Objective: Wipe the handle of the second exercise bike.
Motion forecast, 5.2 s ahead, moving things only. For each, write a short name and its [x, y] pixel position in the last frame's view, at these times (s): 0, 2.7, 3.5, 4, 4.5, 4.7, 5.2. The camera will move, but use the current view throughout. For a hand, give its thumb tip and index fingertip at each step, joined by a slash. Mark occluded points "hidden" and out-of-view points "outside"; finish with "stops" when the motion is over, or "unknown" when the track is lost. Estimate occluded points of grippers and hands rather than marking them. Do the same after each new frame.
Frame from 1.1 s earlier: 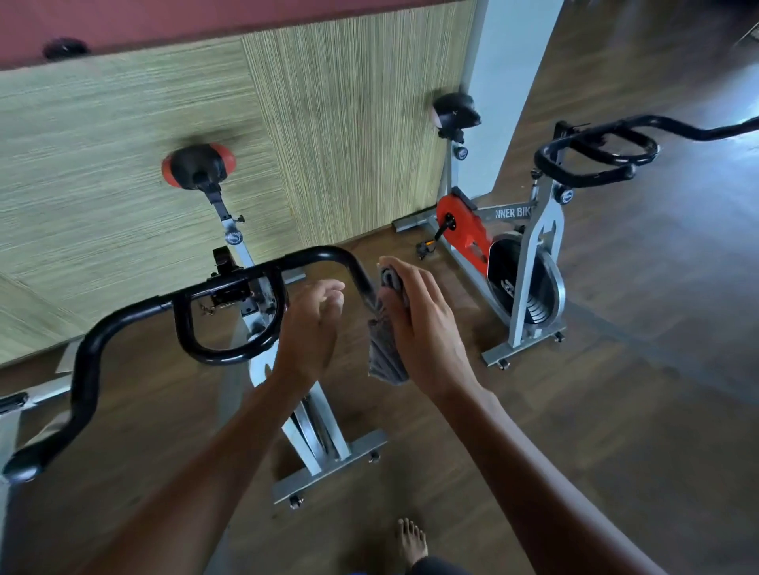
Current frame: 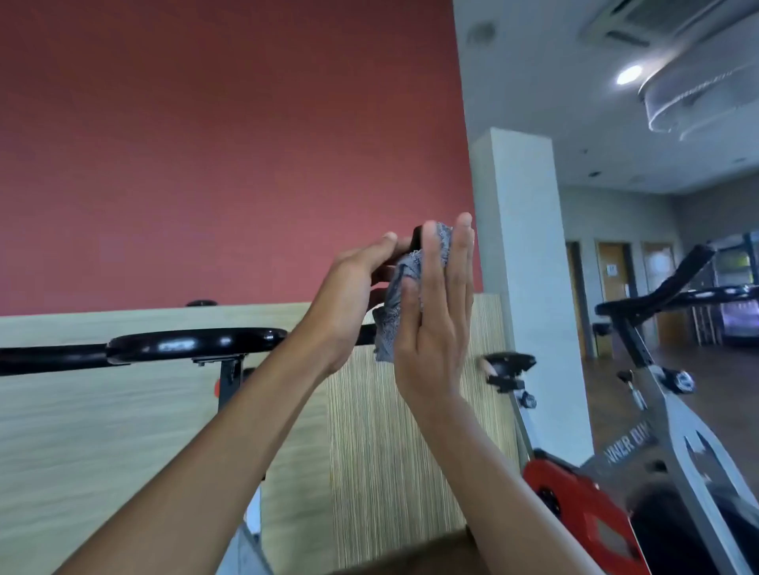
gray cleaning cloth: [403, 285] [287, 384] [297, 344] [317, 419] [558, 180] hidden hidden
left hand: [394, 236]/[433, 247] [215, 371]/[230, 335] [241, 367]/[242, 337] [226, 426]/[227, 385] [216, 284]/[275, 260] unknown
right hand: [414, 277]/[442, 227] [310, 365]/[345, 340] [310, 353]/[298, 314] [309, 411]/[322, 355] [486, 204]/[468, 198] unknown

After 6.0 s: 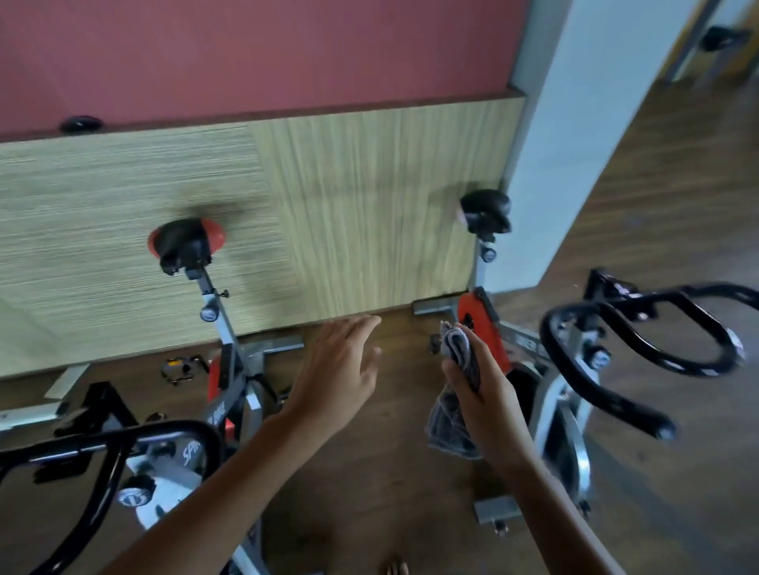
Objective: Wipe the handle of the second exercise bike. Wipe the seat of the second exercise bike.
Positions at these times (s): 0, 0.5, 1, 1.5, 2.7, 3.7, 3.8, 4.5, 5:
gray cleaning cloth: [454, 389] [367, 219] [255, 199] [207, 194] [211, 244] [186, 248] [183, 256] [168, 254] [176, 260]
left hand: [377, 349]/[376, 316] [306, 203]/[299, 188] [207, 197]/[196, 189] [164, 191]/[153, 190] [176, 257]/[158, 254] [171, 269]/[157, 259] [171, 270]/[157, 260] [166, 266]/[155, 260] [164, 268]/[154, 259]
right hand: [447, 363]/[449, 330] [353, 197]/[350, 183] [239, 187]/[227, 178] [190, 185]/[174, 179] [199, 242]/[186, 237] [186, 252]/[176, 240] [183, 257]/[173, 244] [176, 254]/[161, 243] [182, 263]/[168, 250]

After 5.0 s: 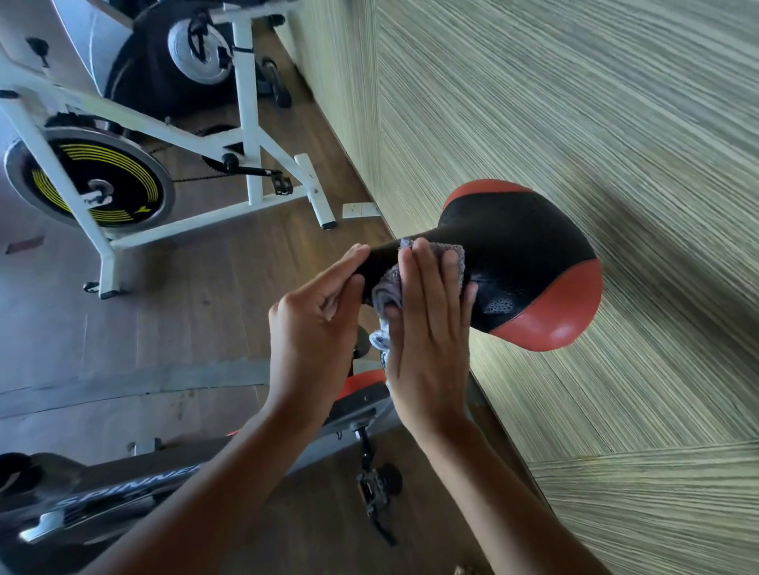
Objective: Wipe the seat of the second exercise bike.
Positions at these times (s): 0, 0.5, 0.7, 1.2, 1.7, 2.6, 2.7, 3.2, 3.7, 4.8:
gray cleaning cloth: [397, 285] [460, 293] [486, 299] [539, 326] [569, 299] [491, 209] [498, 205] [540, 247] [530, 206] [477, 216]
left hand: [351, 278]/[359, 242] [397, 321]/[403, 259] [415, 335]/[416, 261] [419, 339]/[416, 258] [485, 325]/[487, 257] [466, 336]/[484, 258] [464, 331]/[483, 257] [441, 294]/[430, 239] [433, 294]/[434, 243] [435, 275]/[435, 235]
right hand: [397, 302]/[414, 250] [479, 307]/[493, 249] [511, 314]/[525, 258] [576, 310]/[602, 268] [592, 247]/[581, 216] [442, 157]/[448, 196] [458, 154]/[460, 194] [531, 266]/[543, 219] [536, 202]/[534, 186] [481, 209]/[464, 192]

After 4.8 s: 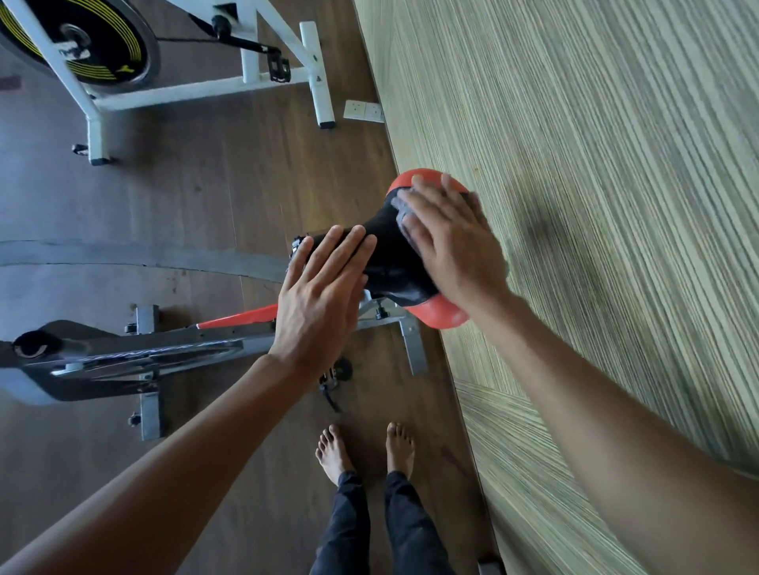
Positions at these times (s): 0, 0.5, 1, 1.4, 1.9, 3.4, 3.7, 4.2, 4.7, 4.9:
gray cleaning cloth: [409, 217] [411, 240] [451, 248] [477, 264] [446, 199] [418, 209] [386, 219] [339, 227] [317, 272] [325, 274]
left hand: [354, 269]/[362, 235] [352, 273]/[358, 234] [409, 281]/[408, 235] [437, 260]/[421, 211] [439, 250]/[416, 207] [466, 239]/[438, 199] [430, 257]/[402, 208] [346, 267]/[348, 219] [339, 241]/[363, 215] [349, 250]/[370, 213]
right hand: [410, 215]/[406, 189] [411, 245]/[416, 211] [452, 260]/[460, 224] [486, 230]/[486, 206] [403, 166]/[387, 174] [486, 222]/[476, 205] [447, 233]/[449, 208] [421, 240]/[452, 212] [404, 234]/[446, 210] [403, 232]/[446, 212]

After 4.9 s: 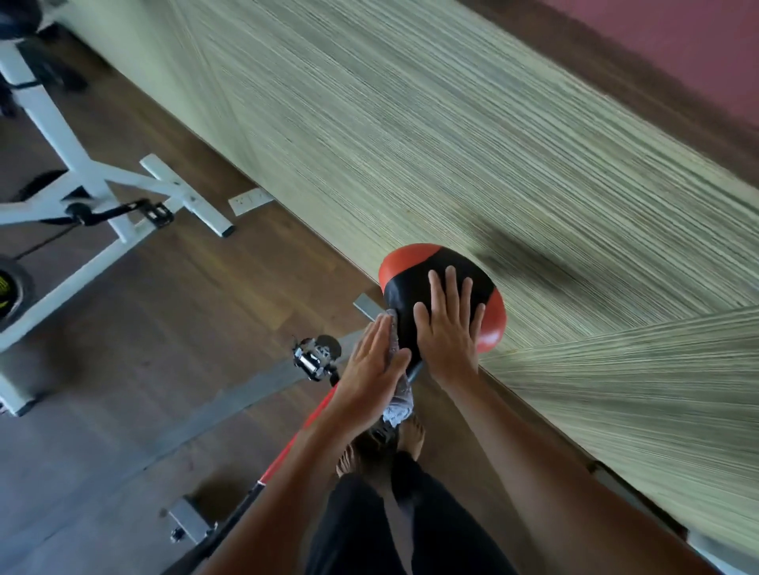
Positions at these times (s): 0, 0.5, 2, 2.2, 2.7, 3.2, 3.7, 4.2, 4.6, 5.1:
gray cleaning cloth: [397, 373] [396, 352] [395, 304] [394, 294] [384, 355] [431, 275] [441, 293] [440, 272] [422, 282] [477, 316]
left hand: [404, 346]/[391, 307] [409, 326]/[394, 285] [401, 276]/[374, 251] [398, 254]/[378, 242] [395, 325]/[398, 300] [437, 260]/[432, 234] [468, 256]/[465, 254] [423, 239]/[428, 226] [406, 250]/[418, 247] [423, 281]/[435, 255]
right hand: [422, 304]/[438, 269] [424, 301]/[439, 266] [424, 284]/[435, 259] [424, 282]/[434, 257] [426, 279]/[432, 256] [470, 288]/[480, 265] [477, 296]/[479, 270] [471, 257]/[477, 238] [435, 241]/[434, 240] [498, 314]/[509, 297]

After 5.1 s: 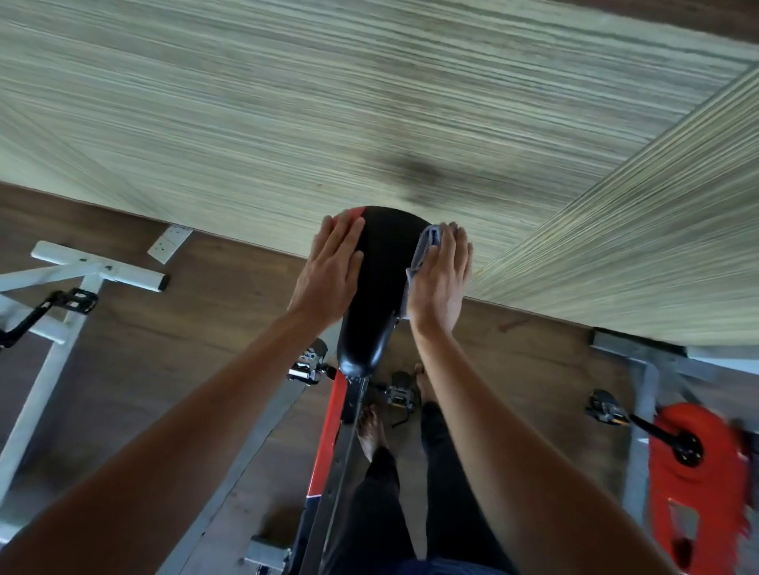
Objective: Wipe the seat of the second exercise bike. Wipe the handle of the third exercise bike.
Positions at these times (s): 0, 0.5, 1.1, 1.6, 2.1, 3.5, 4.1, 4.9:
gray cleaning cloth: [421, 261] [377, 317] [374, 223] [367, 271] [377, 307] outside outside outside
left hand: [356, 251]/[356, 220] [355, 251]/[358, 217] [368, 361]/[337, 320] [369, 362]/[338, 318] [339, 338]/[334, 302] outside outside outside
right hand: [440, 250]/[445, 228] [350, 331]/[368, 296] [365, 237]/[372, 208] [348, 296]/[347, 267] [381, 289]/[382, 247] unknown

